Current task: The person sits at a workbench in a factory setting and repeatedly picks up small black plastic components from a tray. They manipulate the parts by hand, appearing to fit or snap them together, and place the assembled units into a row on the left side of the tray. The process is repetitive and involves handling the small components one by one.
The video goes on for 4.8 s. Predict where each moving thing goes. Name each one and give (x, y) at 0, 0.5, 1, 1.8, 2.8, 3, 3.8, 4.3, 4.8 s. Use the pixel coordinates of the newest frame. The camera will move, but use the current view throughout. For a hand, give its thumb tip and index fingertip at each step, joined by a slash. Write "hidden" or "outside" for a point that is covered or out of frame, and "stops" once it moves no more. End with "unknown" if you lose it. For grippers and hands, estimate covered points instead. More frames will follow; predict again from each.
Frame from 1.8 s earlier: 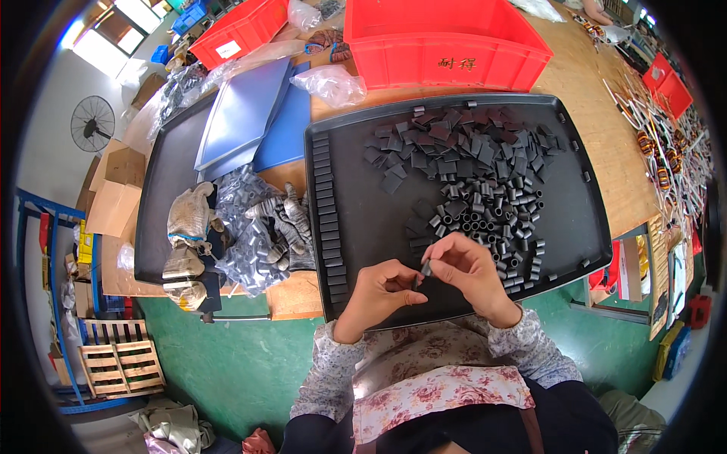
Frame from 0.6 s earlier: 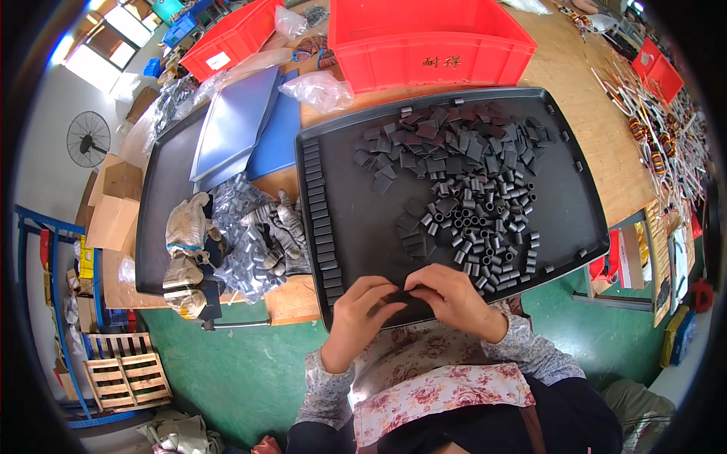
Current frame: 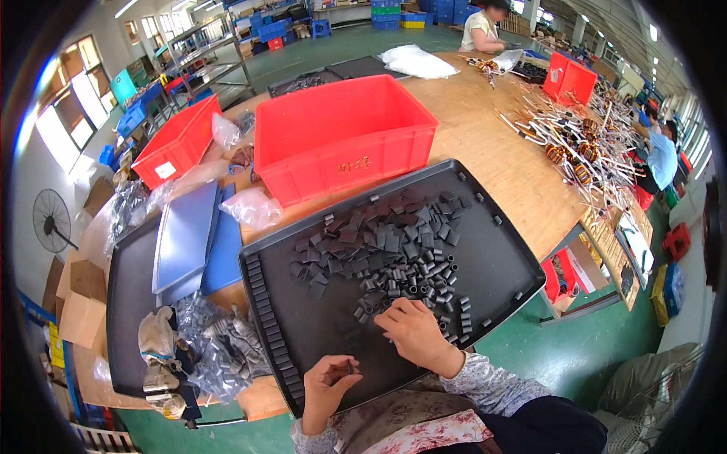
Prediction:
left hand: (357, 372)/(352, 362) (360, 376)/(356, 364) (356, 373)/(356, 365) (327, 390)/(326, 384) (362, 357)/(357, 344) (361, 363)/(359, 352) (362, 359)/(361, 350) (331, 386)/(326, 378) (348, 369)/(345, 371)
right hand: (390, 334)/(382, 323) (363, 353)/(360, 348) (359, 370)/(354, 365) (372, 344)/(360, 337) (387, 326)/(378, 316) (384, 323)/(373, 313) (369, 351)/(365, 347) (384, 364)/(373, 353) (369, 358)/(361, 346)

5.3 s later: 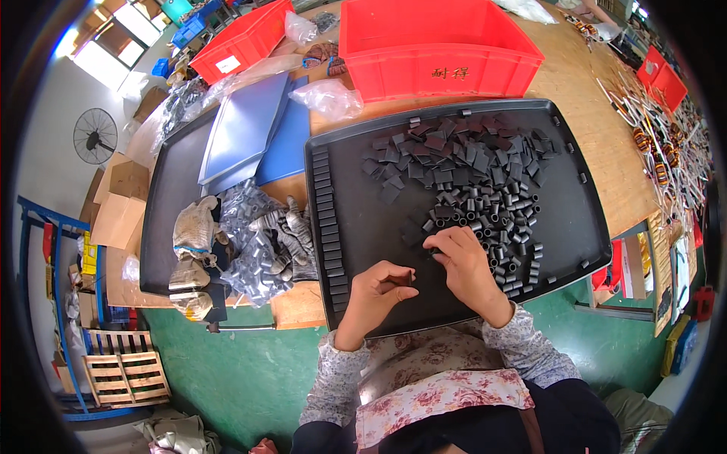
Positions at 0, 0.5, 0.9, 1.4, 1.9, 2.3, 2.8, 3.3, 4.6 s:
left hand: (411, 287)/(410, 272) (411, 290)/(411, 277) (368, 285)/(368, 271) (370, 295)/(368, 281) (406, 282)/(400, 280) (415, 291)/(412, 278) (408, 288)/(407, 277) (361, 289)/(361, 278) (412, 290)/(411, 280)
right hand: (438, 259)/(432, 246) (419, 280)/(419, 274) (409, 300)/(399, 278) (418, 285)/(411, 276) (459, 256)/(456, 239) (433, 268)/(436, 257) (416, 285)/(418, 277) (396, 290)/(387, 270) (471, 252)/(463, 240)

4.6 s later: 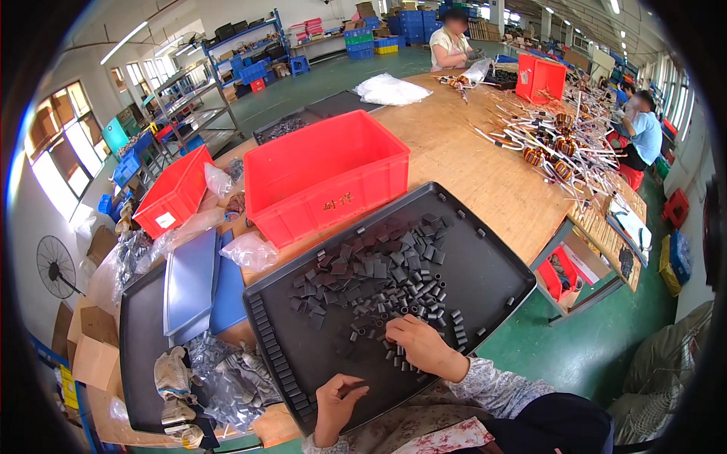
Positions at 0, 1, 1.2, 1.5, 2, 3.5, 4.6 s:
flat black sleeve: hidden hidden hidden hidden hidden (370, 381) (329, 372)
left hand: (365, 388)/(361, 381) (368, 389)/(363, 377) (366, 390)/(362, 379) (363, 389)/(361, 379) (319, 392)/(316, 382) (376, 386)/(373, 375) (332, 380)/(330, 367)
right hand: (402, 342)/(389, 335) (371, 370)/(366, 363) (368, 376)/(363, 371) (367, 385)/(363, 379) (372, 378)/(358, 364) (401, 337)/(386, 323) (370, 368)/(366, 357)

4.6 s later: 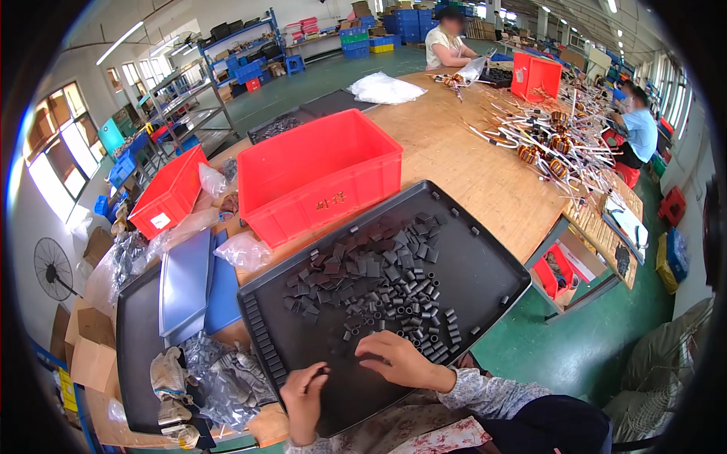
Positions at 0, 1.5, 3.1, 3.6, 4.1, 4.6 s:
flat black sleeve: hidden hidden (361, 371) (361, 377) (327, 379) (296, 379)
left hand: (327, 379)/(325, 366) (375, 366)/(374, 352) (368, 374)/(360, 372) (373, 382)/(371, 373) (309, 374)/(303, 364) (357, 383)/(344, 384)
right hand: (364, 368)/(360, 357) (389, 366)/(383, 358) (373, 364)/(374, 357) (371, 371)/(366, 366) (384, 385)/(372, 373) (366, 364)/(356, 353)

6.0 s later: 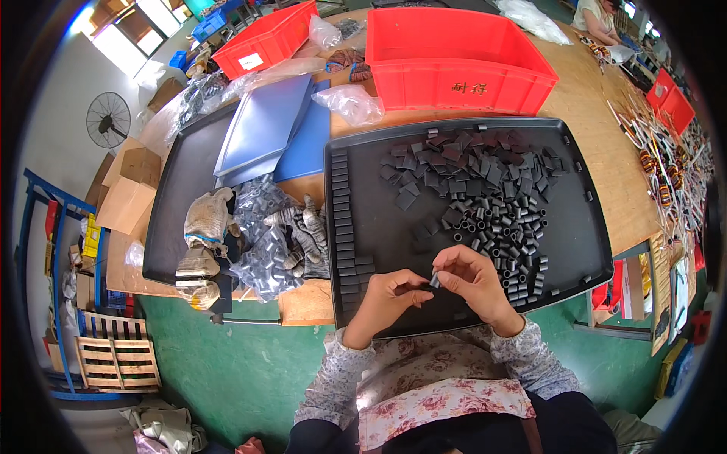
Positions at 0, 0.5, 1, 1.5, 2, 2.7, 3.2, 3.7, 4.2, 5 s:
flat black sleeve: (425, 287) (427, 284) (369, 246) (366, 248) (363, 251) hidden hidden hidden hidden hidden
flat black sleeve: hidden hidden hidden (424, 260) (413, 271) (410, 225) (413, 236) (408, 226) (363, 235) hidden
small dark gray tube: hidden hidden hidden hidden hidden (424, 200) (420, 229) hidden hidden hidden
left hand: (429, 294)/(427, 283) (430, 293)/(429, 282) (371, 250)/(372, 236) (381, 273)/(375, 245) (411, 277)/(409, 261) (416, 228)/(406, 228) (419, 241)/(416, 234) (406, 231)/(407, 222) (379, 226)/(372, 230) (375, 239)/(369, 233)
right hand: (440, 276)/(438, 264) (437, 285)/(432, 276) (433, 268)/(424, 242) (434, 268)/(428, 256) (427, 274)/(426, 260) (424, 201)/(432, 198) (420, 225)/(420, 213) (420, 229)/(416, 216) (433, 269)/(416, 257) (420, 237)/(420, 231)

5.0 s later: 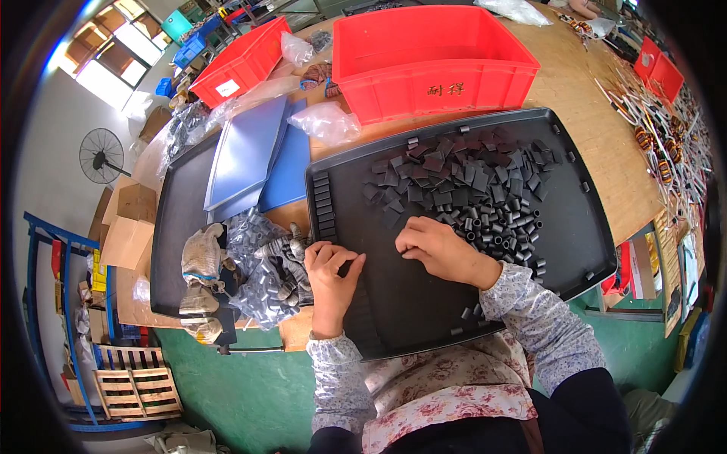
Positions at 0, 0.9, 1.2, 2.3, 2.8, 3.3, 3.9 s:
flat black sleeve: (402, 251) (404, 239) (401, 239) (402, 244) (366, 232) hidden hidden
flat black sleeve: hidden hidden hidden hidden hidden (405, 241) (402, 263)
left hand: (365, 260)/(357, 255) (409, 248)/(404, 243) (406, 248)/(403, 238) (402, 249)/(405, 243) (367, 239)/(368, 225) (382, 248)/(373, 237) (416, 266)/(406, 270)
right hand: (409, 254)/(407, 249) (432, 222)/(432, 215) (431, 252)/(423, 241) (410, 247)/(403, 236) (407, 250)/(395, 222) (411, 247)/(403, 231) (425, 259)/(424, 240)

